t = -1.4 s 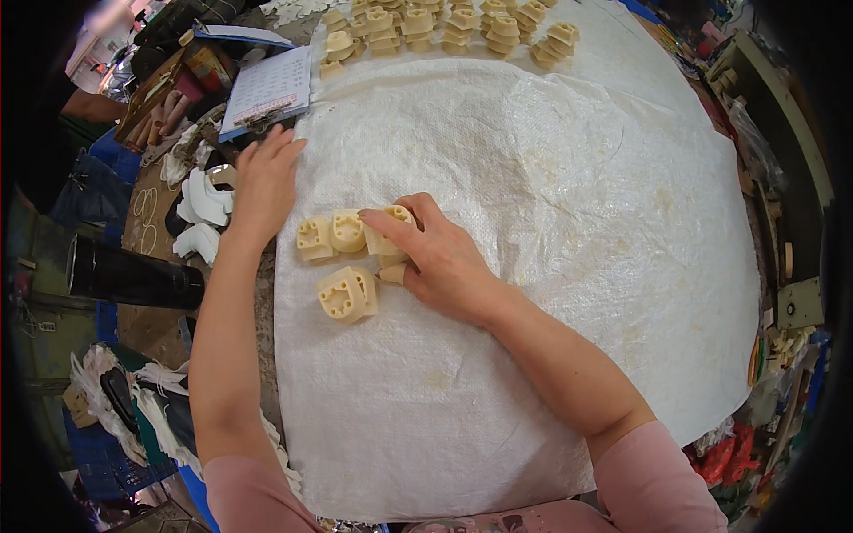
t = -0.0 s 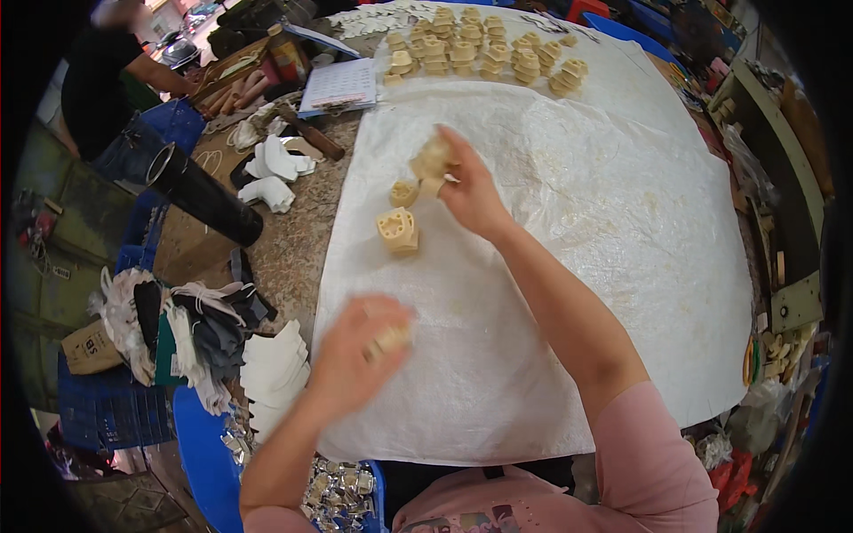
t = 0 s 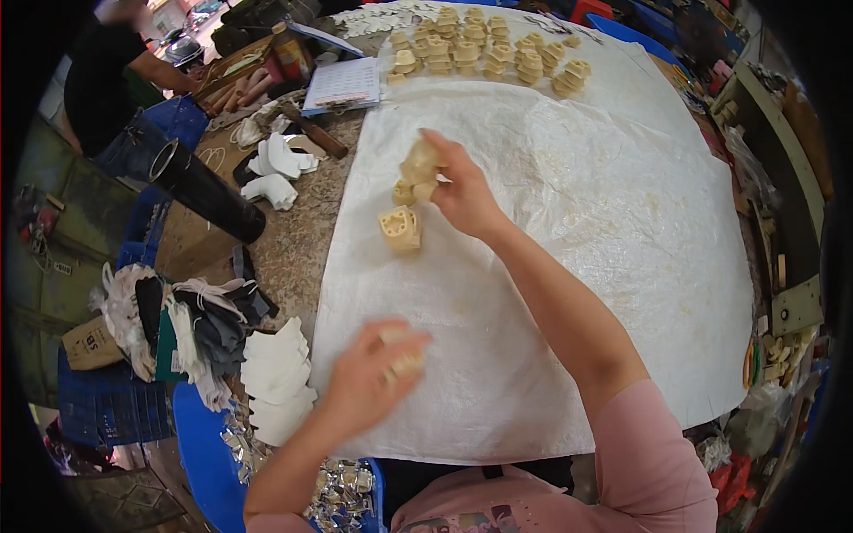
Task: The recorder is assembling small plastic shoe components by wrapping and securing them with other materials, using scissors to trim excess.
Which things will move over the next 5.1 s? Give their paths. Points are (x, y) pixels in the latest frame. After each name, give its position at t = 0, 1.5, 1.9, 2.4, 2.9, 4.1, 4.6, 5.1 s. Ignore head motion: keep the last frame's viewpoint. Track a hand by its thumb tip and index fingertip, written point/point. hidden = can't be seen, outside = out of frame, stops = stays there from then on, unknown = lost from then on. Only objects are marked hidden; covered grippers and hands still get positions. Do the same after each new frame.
short stack of beige plastic heels: (403, 364) (352, 400) (371, 390) (376, 388) (366, 392) hidden (367, 389) hidden
stack of beige plastic heels: (420, 163) (343, 417) (319, 388) (319, 388) (319, 388) hidden hidden hidden
tall stack of beige plastic heels: (400, 229) (400, 229) (400, 229) (460, 183) (360, 308) (340, 323) (343, 322) (329, 343)
left hand: (417, 380)/(422, 344) (373, 416)/(328, 380) (376, 407)/(351, 383) (385, 405)/(358, 383) (377, 407)/(353, 382) (347, 375)/(311, 339) (341, 362)/(313, 324) (346, 374)/(312, 340)
right hand: (425, 189)/(423, 133) (414, 390)/(359, 349) (411, 257)/(372, 205) (443, 197)/(459, 158) (378, 367)/(333, 329) (366, 318)/(334, 296) (349, 305)/(331, 299) (382, 313)/(371, 297)

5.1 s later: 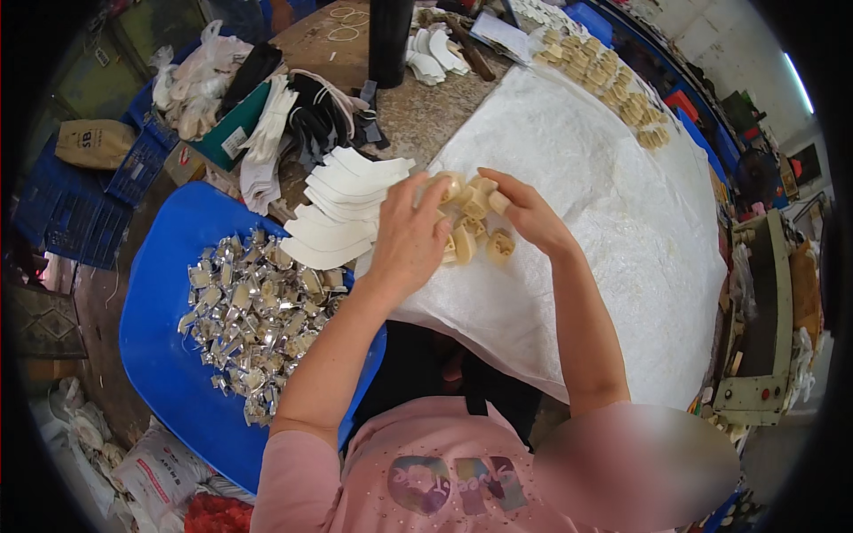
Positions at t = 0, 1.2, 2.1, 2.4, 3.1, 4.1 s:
curved white and silver strip: hidden hidden hidden (326, 257) (315, 255) (344, 258)
left hand: (446, 222)/(440, 177) (455, 284)/(468, 261) (416, 304)/(419, 281) (316, 279)/(311, 271) (324, 258)/(324, 269) (333, 255)/(325, 247)
right hand: (491, 196)/(483, 183) (500, 275)/(496, 245) (518, 282)/(535, 251) (419, 270)/(411, 247) (342, 262)/(342, 253) (368, 256)/(367, 244)

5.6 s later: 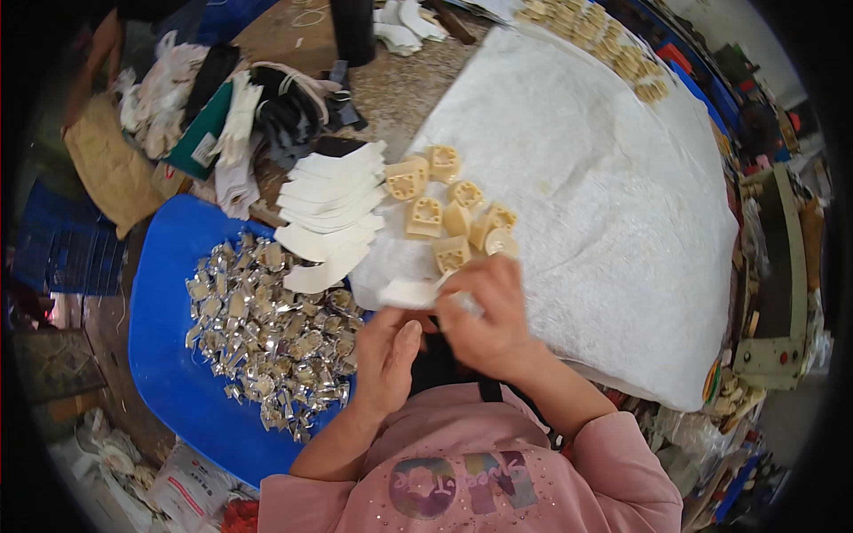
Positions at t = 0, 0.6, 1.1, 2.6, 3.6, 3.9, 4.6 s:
beige plastic heel block: (500, 244) (517, 265) (565, 234) (494, 341) (481, 326) (477, 323) (489, 348)
curved white and silver strip: (413, 293) (422, 289) (413, 291) (439, 320) (461, 327) (457, 326) hidden
left hand: (425, 327)/(416, 292) (406, 290)/(433, 273) (401, 289)/(424, 277) (445, 327)/(468, 308) (457, 331)/(460, 317) (454, 341)/(459, 319) (485, 347)/(473, 343)
right hand: (448, 313)/(450, 303) (522, 285)/(528, 264) (565, 259)/(570, 223) (497, 339)/(514, 331) (495, 350)/(486, 335) (492, 338)/(490, 331) (491, 365)/(497, 358)

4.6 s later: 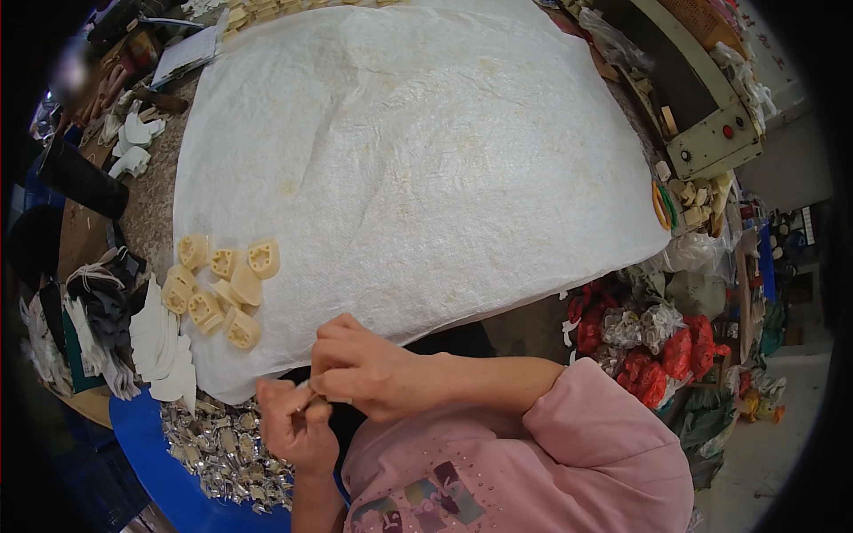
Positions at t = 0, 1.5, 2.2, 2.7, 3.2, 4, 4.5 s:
beige plastic heel block: (312, 392) (265, 377) (318, 382) (322, 378) (309, 374) (317, 374) (323, 376)
curved white and silver strip: hidden (275, 350) (323, 360) (324, 361) (317, 370) (329, 380) (337, 384)
left hand: (314, 390)/(309, 389) (267, 393)/(261, 398) (316, 396)/(304, 405) (320, 390)/(311, 393) (314, 383)/(305, 390) (311, 377)/(300, 371) (331, 377)/(319, 374)
right hand: (338, 398)/(328, 395) (436, 396)/(403, 390) (349, 362)/(324, 353) (346, 354)/(326, 352) (325, 358)/(317, 360) (332, 370)/(308, 356) (332, 366)/(321, 358)

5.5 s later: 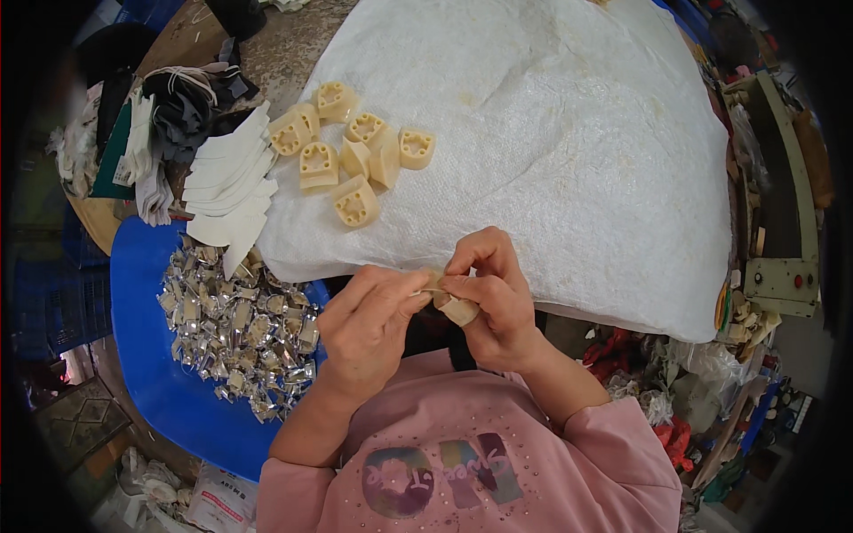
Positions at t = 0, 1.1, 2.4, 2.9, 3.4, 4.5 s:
beige plastic heel block: (433, 285) (418, 286) (431, 323) (420, 295) (410, 274) (427, 298)
curved white and silver strip: (431, 289) (436, 300) hidden (419, 289) (410, 268) (433, 316)
left hand: (422, 291)/(423, 271) (402, 302)/(404, 302) (416, 323)/(416, 256) (411, 295)/(405, 237) (431, 320)/(368, 227) (454, 297)/(411, 276)
right hand: (445, 300)/(441, 287) (458, 309)/(455, 247) (421, 320)/(413, 307) (435, 312)/(408, 267) (410, 300)/(420, 267) (451, 267)/(425, 264)

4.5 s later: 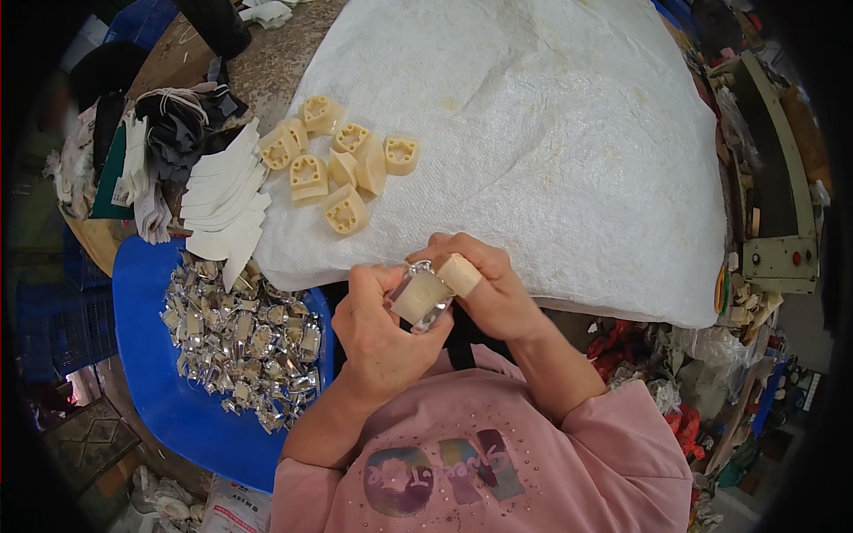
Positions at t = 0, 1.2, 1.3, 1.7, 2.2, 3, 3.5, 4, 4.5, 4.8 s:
beige plastic heel block: (420, 297) (216, 336) (199, 364) hidden hidden hidden hidden hidden hidden hidden
curved white and silver strip: (426, 314) (222, 335) (204, 364) hidden hidden hidden hidden hidden hidden hidden
curved white and silver strip: (240, 260) (240, 260) (240, 260) (230, 277) (291, 130) (412, 180) (363, 191) (341, 217) (313, 248) (273, 256)
bunch of curved white strips: (220, 240) (220, 240) (220, 240) (220, 240) (230, 222) (297, 227) (248, 234) (233, 212) (217, 220) (217, 220)
left hand: (447, 296)/(403, 277) (228, 329)/(201, 330) (208, 354)/(184, 358) (211, 292)/(201, 266) (208, 243)/(205, 214) (261, 230)/(277, 201) (227, 232)/(205, 202) (225, 220)/(203, 196) (323, 274)/(341, 260) (249, 268)/(272, 235)

